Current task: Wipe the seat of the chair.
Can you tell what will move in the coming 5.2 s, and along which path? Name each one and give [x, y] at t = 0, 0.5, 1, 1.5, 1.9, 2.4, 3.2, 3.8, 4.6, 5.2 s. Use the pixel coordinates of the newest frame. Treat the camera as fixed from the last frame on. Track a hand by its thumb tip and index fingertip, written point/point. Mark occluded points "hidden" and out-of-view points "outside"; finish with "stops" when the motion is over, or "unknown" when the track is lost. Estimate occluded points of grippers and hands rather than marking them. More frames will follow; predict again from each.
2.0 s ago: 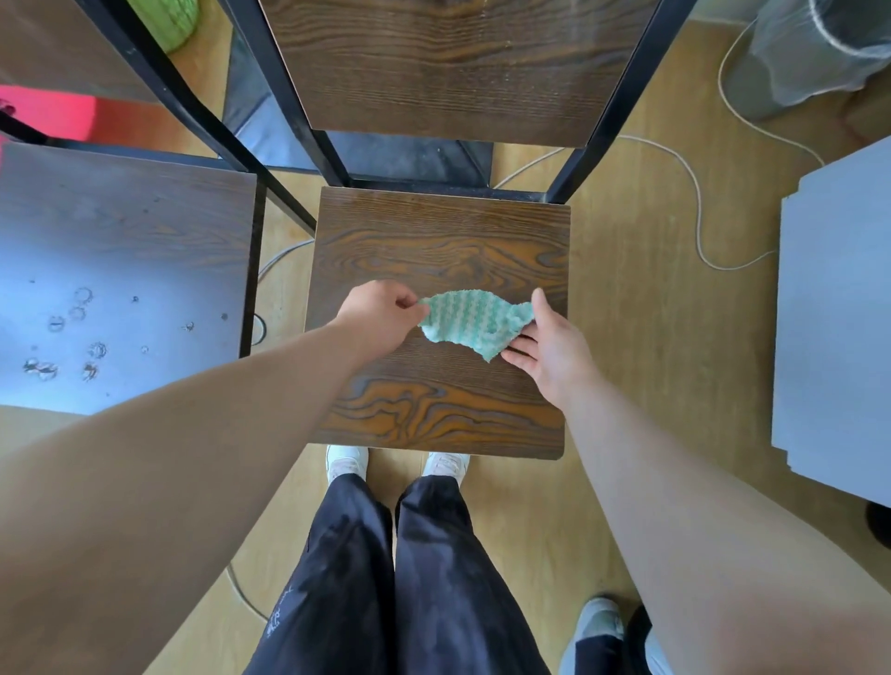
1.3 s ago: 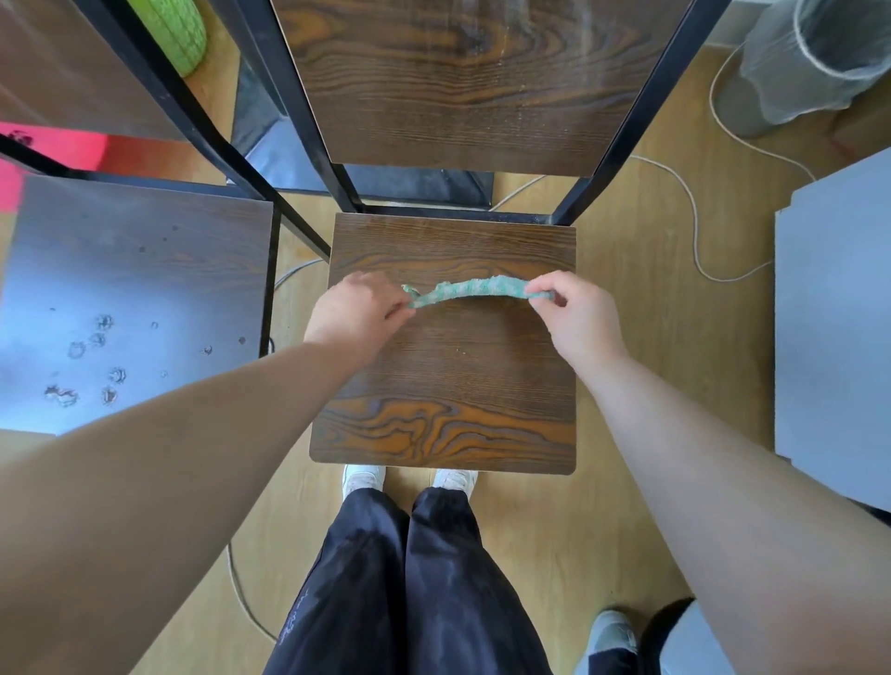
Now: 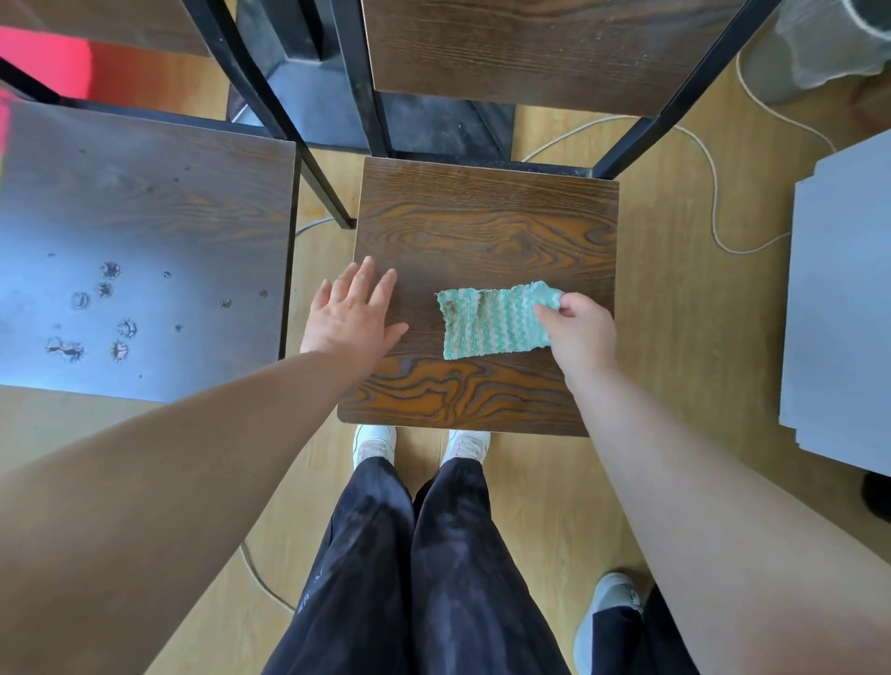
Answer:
teal striped cleaning cloth: [497, 320] [457, 321] [455, 310] [562, 231] [585, 219] [514, 268] [371, 412] [545, 248] [576, 224] [432, 290]
left hand: [402, 316]/[386, 262] [378, 332]/[360, 279] [377, 325]/[360, 272] [432, 283]/[421, 228] [490, 241]/[485, 184] [431, 272]/[423, 219] [344, 350]/[335, 303] [395, 284]/[388, 234] [423, 254]/[413, 207] [362, 302]/[351, 256]
right hand: [540, 308]/[560, 327] [472, 314]/[468, 319] [465, 316]/[465, 299] [576, 233]/[578, 212] [594, 220]/[611, 187] [530, 274]/[529, 246] [386, 416]/[370, 392] [567, 249]/[560, 224] [579, 213]/[593, 203] [445, 288]/[437, 273]

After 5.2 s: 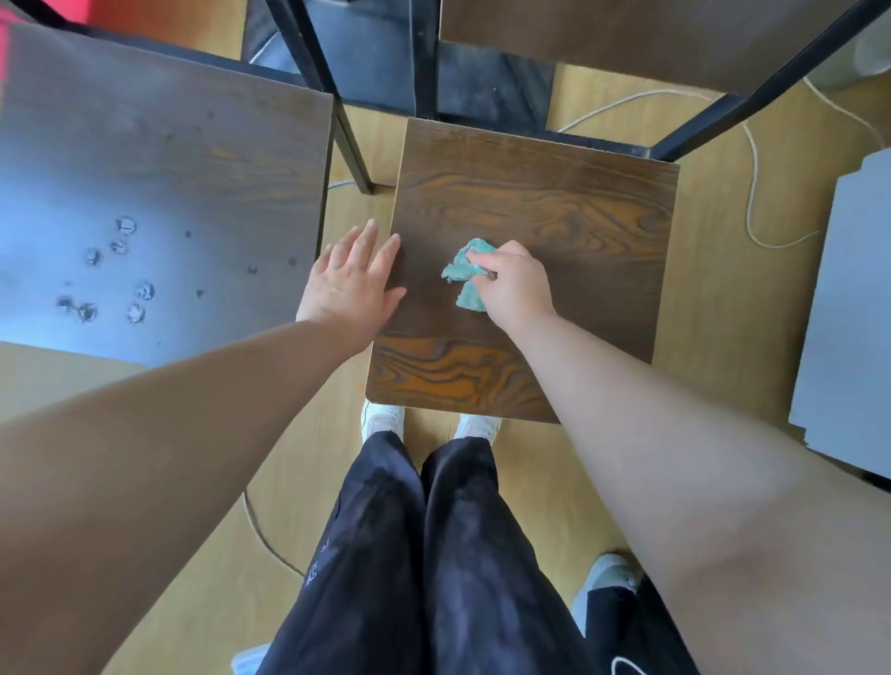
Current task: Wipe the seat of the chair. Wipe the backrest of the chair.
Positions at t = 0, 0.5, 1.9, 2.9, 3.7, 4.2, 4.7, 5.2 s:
teal striped cleaning cloth: [471, 271] [391, 395] outside [444, 89] outside outside [532, 122] outside
left hand: [399, 281]/[389, 230] [350, 345]/[341, 300] [363, 111]/[342, 45] [353, 128]/[325, 62] [470, 39]/outside [452, 106]/[434, 18] [474, 149]/[463, 58] [516, 119]/[507, 22]
right hand: [485, 271]/[476, 254] [399, 397]/[385, 381] outside [454, 108]/[458, 60] outside [534, 34]/outside [535, 128]/[529, 113] outside

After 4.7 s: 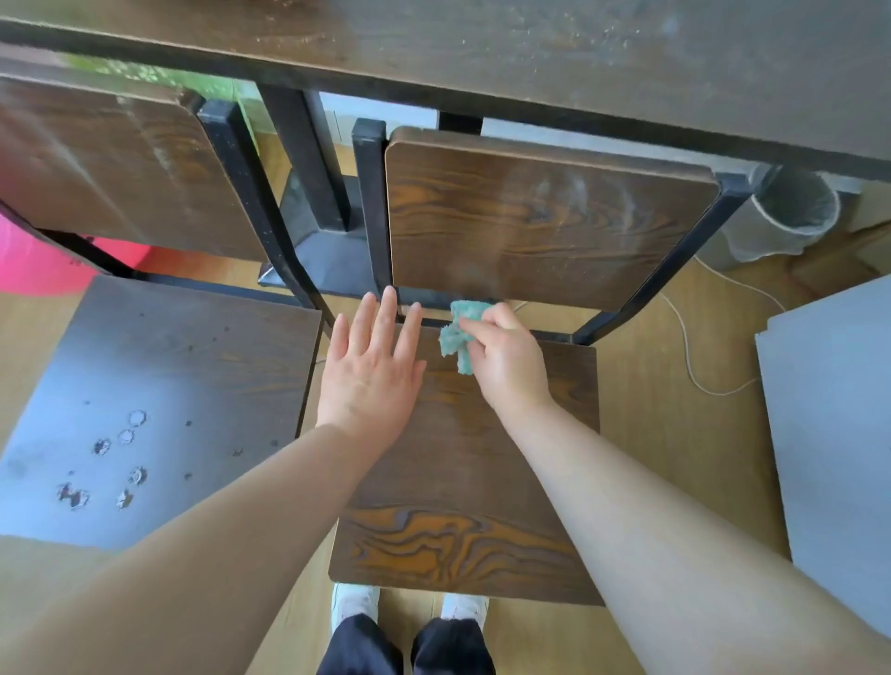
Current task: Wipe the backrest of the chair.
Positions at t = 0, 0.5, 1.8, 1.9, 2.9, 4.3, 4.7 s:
teal striped cleaning cloth: [464, 333] [534, 157] [560, 278] [608, 229] [534, 308] [513, 203] [470, 291]
left hand: [418, 357]/[407, 302] [446, 337]/[434, 282] [456, 357]/[444, 307] [472, 342]/[461, 291] [467, 343]/[457, 295] [429, 352]/[418, 309] [403, 360]/[393, 310]
right hand: [466, 337]/[461, 326] [542, 182]/[553, 140] [580, 292]/[572, 266] [625, 248]/[623, 219] [538, 322]/[534, 307] [507, 212]/[522, 213] [470, 293]/[478, 300]

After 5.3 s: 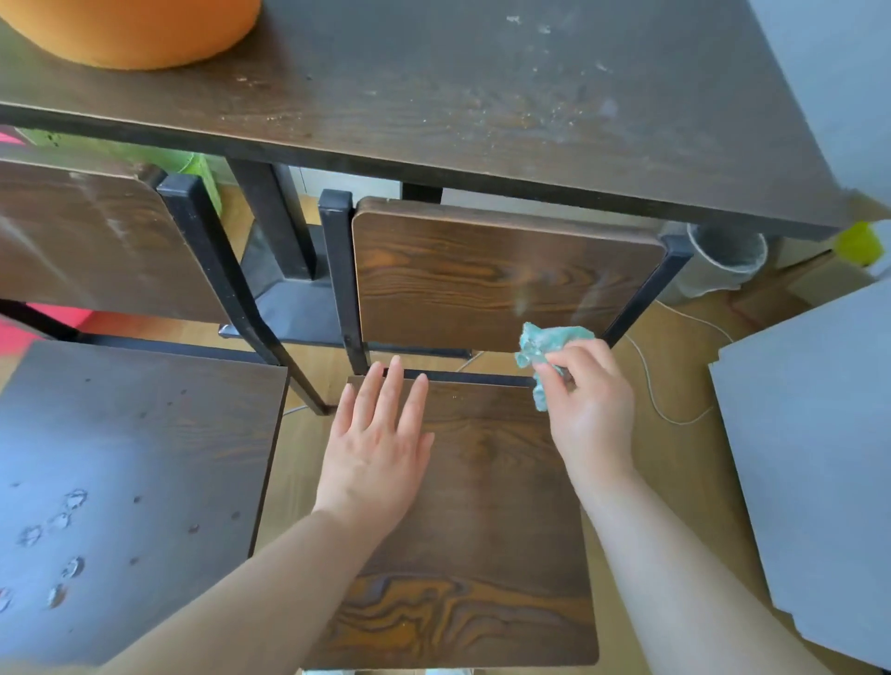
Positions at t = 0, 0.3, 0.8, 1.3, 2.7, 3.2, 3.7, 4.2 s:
teal striped cleaning cloth: [547, 352] [651, 222] [632, 250] [570, 324] [640, 287] [642, 274] [600, 333] [568, 375]
left hand: [422, 432]/[409, 380] [494, 389]/[481, 347] [517, 384]/[506, 337] [497, 387]/[489, 337] [597, 330]/[586, 267] [577, 332]/[565, 273] [537, 375]/[531, 322] [492, 411]/[482, 362]
right hand: [546, 366]/[551, 370] [644, 240]/[652, 245] [624, 263]/[627, 265] [564, 337]/[569, 344] [667, 280]/[668, 270] [663, 269]/[675, 258] [621, 340]/[616, 325] [584, 386]/[577, 371]

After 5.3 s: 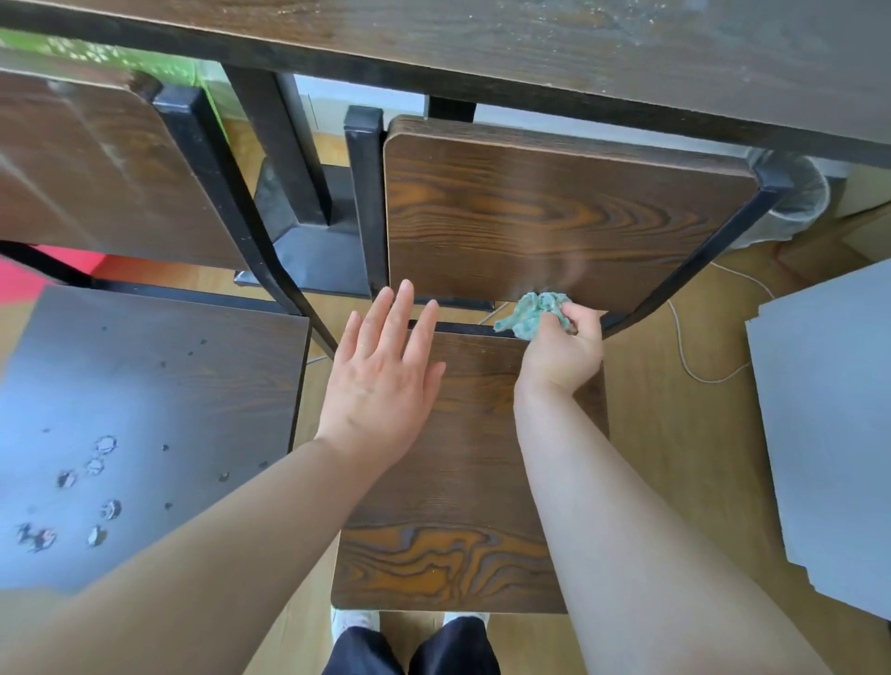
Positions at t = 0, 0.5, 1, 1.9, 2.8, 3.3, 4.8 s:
teal striped cleaning cloth: [536, 315] [458, 349] [553, 423] [562, 355] [378, 362] [346, 484] [603, 484]
left hand: [435, 357]/[422, 302] [396, 373]/[383, 317] [453, 398]/[446, 342] [434, 390]/[424, 342] [315, 424]/[300, 379] [307, 460]/[291, 411] [503, 495]/[495, 444]
right hand: [555, 315]/[562, 301] [476, 341]/[476, 324] [551, 424]/[571, 404] [568, 356]/[579, 348] [385, 368]/[386, 344] [360, 491]/[342, 477] [603, 486]/[606, 474]

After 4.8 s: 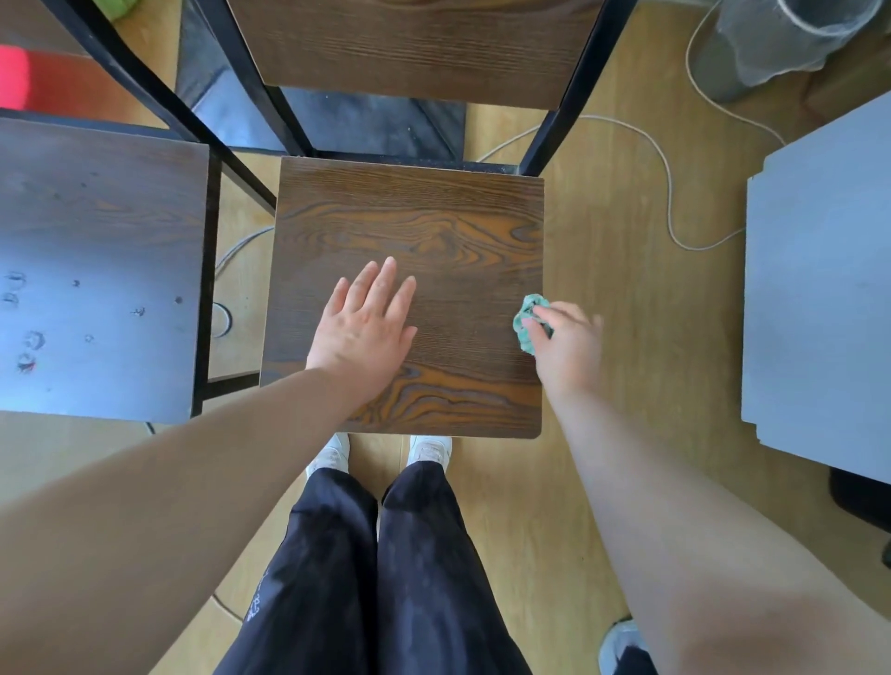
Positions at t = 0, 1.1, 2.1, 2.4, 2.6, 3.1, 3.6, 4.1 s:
teal striped cleaning cloth: [530, 322] [506, 299] [429, 349] [307, 394] [262, 416] [483, 407] [376, 413] [225, 420]
left hand: [409, 319]/[404, 270] [396, 312]/[387, 264] [284, 368]/[279, 319] [240, 393]/[235, 342] [218, 406]/[213, 355] [236, 408]/[237, 358] [205, 410]/[203, 360] [141, 407]/[130, 357]
right hand: [529, 322]/[536, 313] [510, 312]/[517, 303] [440, 367]/[434, 343] [319, 414]/[307, 395] [275, 431]/[260, 409] [491, 430]/[487, 400] [388, 438]/[377, 406] [238, 427]/[231, 409]

